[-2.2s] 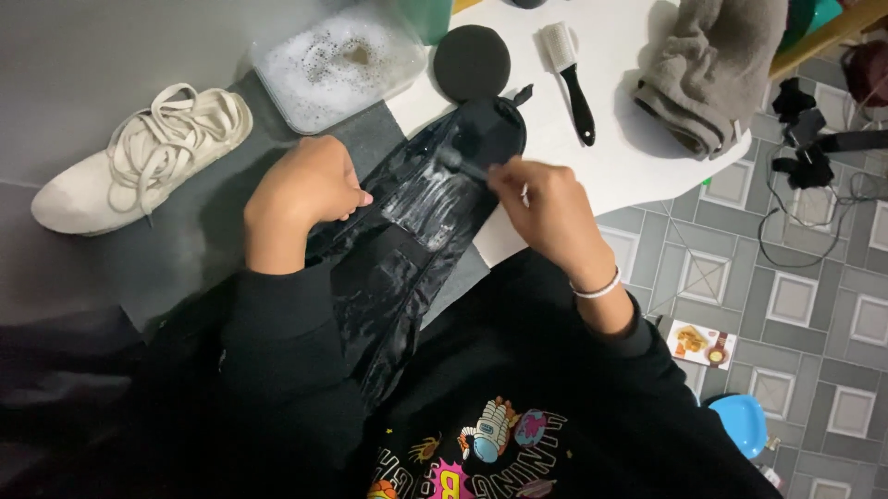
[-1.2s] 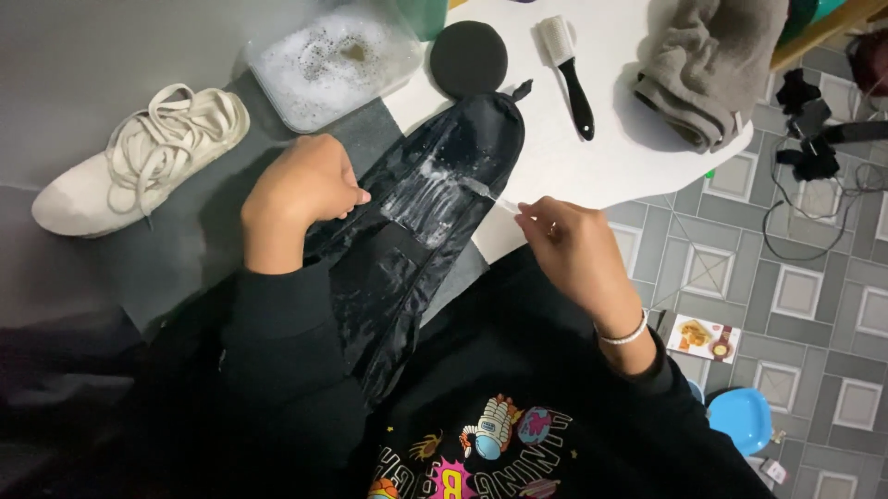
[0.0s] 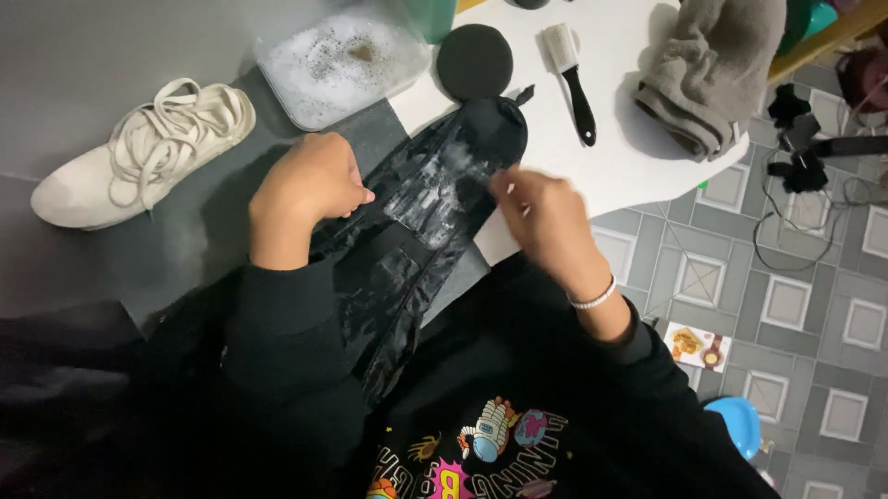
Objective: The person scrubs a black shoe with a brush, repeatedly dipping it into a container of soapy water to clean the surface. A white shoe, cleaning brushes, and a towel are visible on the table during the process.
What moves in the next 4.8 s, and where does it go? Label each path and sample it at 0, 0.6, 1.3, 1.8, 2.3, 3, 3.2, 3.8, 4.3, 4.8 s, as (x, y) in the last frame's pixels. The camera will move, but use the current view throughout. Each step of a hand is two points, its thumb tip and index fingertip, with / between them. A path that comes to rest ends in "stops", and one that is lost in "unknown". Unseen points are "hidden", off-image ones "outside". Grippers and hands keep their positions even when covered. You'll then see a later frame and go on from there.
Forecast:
clear plastic toothbrush: (486, 179) (476, 187) (428, 223) (443, 225) (494, 212) (469, 242) (472, 236) (493, 196) (498, 159) (431, 224)
right hand: (497, 192)/(498, 189) (491, 202)/(493, 211) (441, 233)/(444, 239) (455, 238)/(459, 246) (509, 232)/(504, 229) (489, 255)/(494, 262) (483, 253)/(484, 256) (497, 215)/(499, 207) (511, 172)/(507, 178) (448, 237)/(443, 239)

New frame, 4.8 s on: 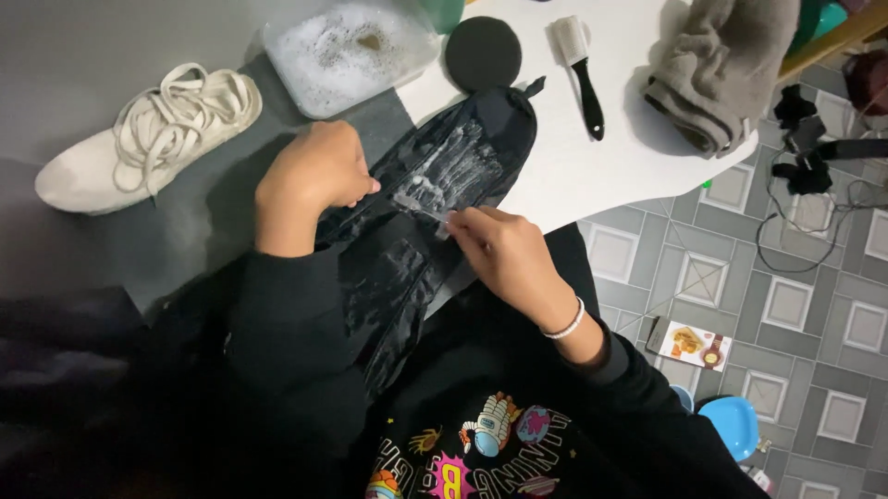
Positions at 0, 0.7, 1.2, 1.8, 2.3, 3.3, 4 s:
clear plastic toothbrush: (437, 216) (442, 222) (463, 222) (463, 203) (470, 181) (517, 188) (494, 151)
right hand: (454, 229)/(449, 231) (460, 227)/(456, 230) (483, 236)/(480, 237) (494, 221)/(489, 227) (485, 192)/(480, 195) (536, 199)/(534, 196) (509, 160)/(506, 165)

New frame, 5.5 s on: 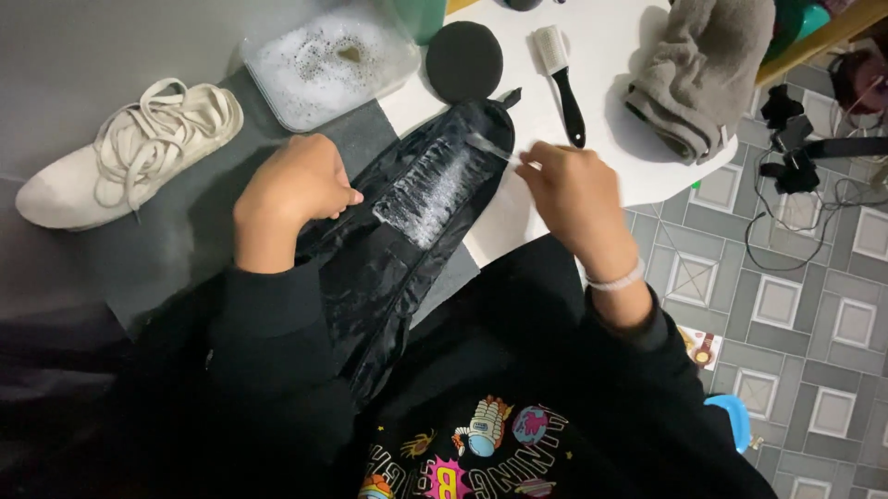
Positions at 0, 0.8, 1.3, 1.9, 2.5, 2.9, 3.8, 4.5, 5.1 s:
clear plastic toothbrush: (509, 158) (383, 73) (486, 162) (487, 147) (515, 156) (524, 169) (537, 168) (501, 195) (491, 152)
right hand: (525, 167)/(526, 166) (398, 88)/(402, 84) (503, 181)/(497, 174) (501, 160)/(493, 157) (538, 159)/(530, 155) (546, 180)/(537, 173) (557, 186)/(552, 177) (519, 205)/(513, 197) (504, 179)/(493, 175)

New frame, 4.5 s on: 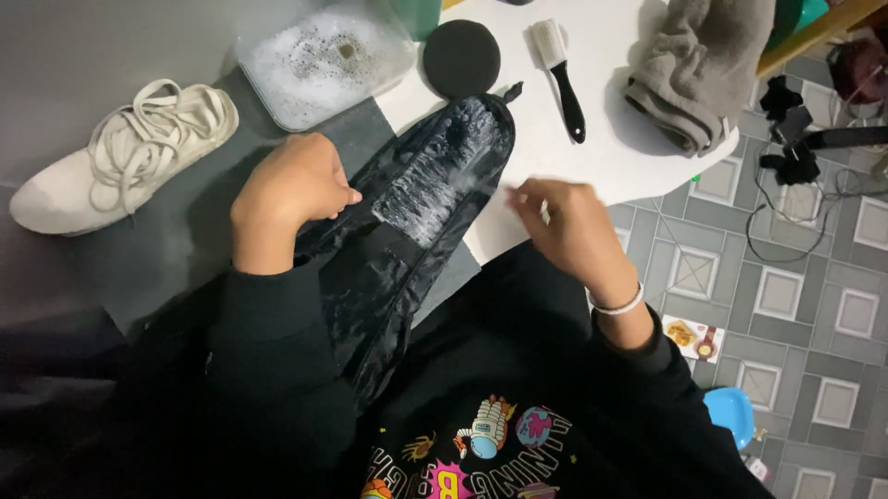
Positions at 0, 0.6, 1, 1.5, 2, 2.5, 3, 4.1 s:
clear plastic toothbrush: (499, 191) (488, 148) (502, 126) (521, 134) (528, 155) (525, 172) (527, 180) (469, 118)
right hand: (518, 201)/(512, 193) (502, 175)/(491, 171) (519, 136)/(514, 135) (539, 142)/(536, 141) (549, 166)/(545, 175) (546, 184)/(538, 179) (547, 195)/(542, 195) (483, 131)/(483, 127)

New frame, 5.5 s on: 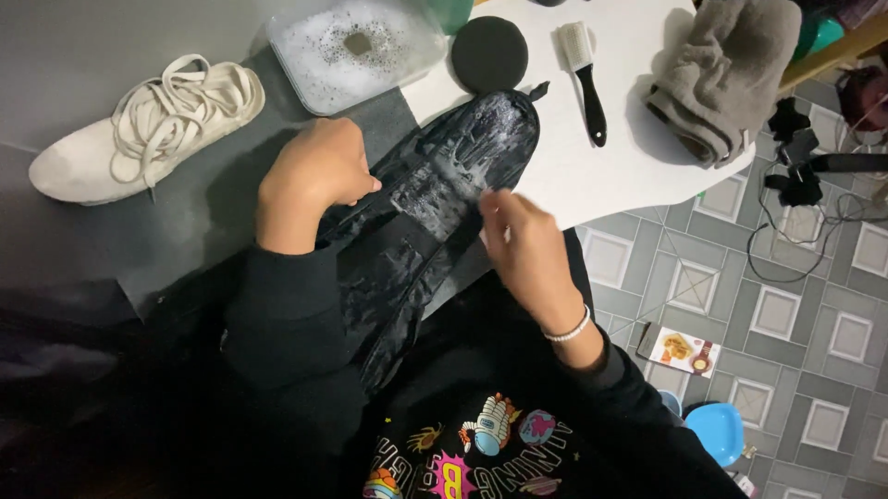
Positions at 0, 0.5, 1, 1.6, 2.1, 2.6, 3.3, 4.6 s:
clear plastic toothbrush: (476, 194) (450, 207) (438, 214) (467, 219) (504, 205) (513, 212) (483, 229) (496, 163)
right hand: (489, 213)/(480, 211) (461, 227)/(459, 230) (447, 227)/(444, 230) (474, 233)/(475, 233) (515, 224)/(516, 218) (524, 234)/(522, 229) (502, 245)/(497, 243) (504, 183)/(504, 179)

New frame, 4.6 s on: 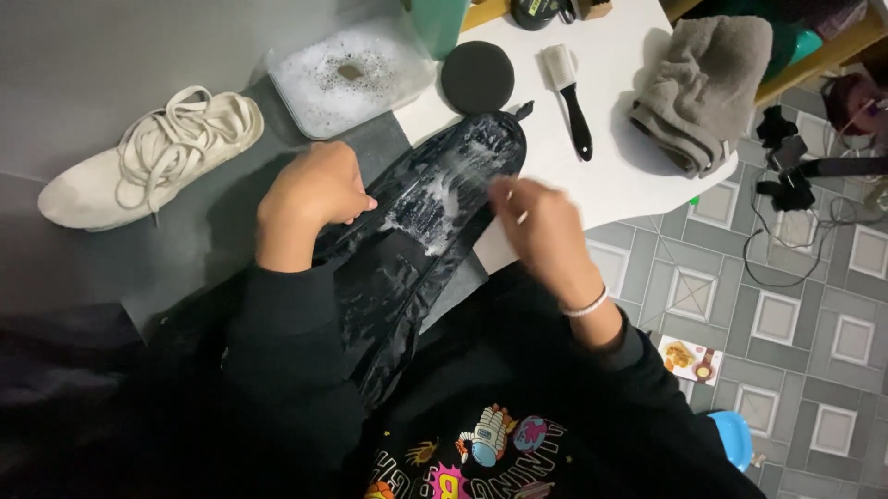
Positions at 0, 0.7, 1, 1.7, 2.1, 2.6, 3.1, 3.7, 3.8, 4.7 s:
clear plastic toothbrush: (486, 180) (449, 217) (452, 213) (468, 214) (496, 199) (506, 197) (529, 187) (535, 192) (499, 232) (523, 159)
right hand: (494, 199)/(494, 195) (462, 234)/(463, 234) (463, 231)/(462, 228) (482, 233)/(475, 223) (508, 209)/(506, 202) (522, 211)/(518, 207) (550, 201)/(542, 200) (552, 211)/(547, 209) (513, 253)/(504, 245) (543, 172)/(537, 167)

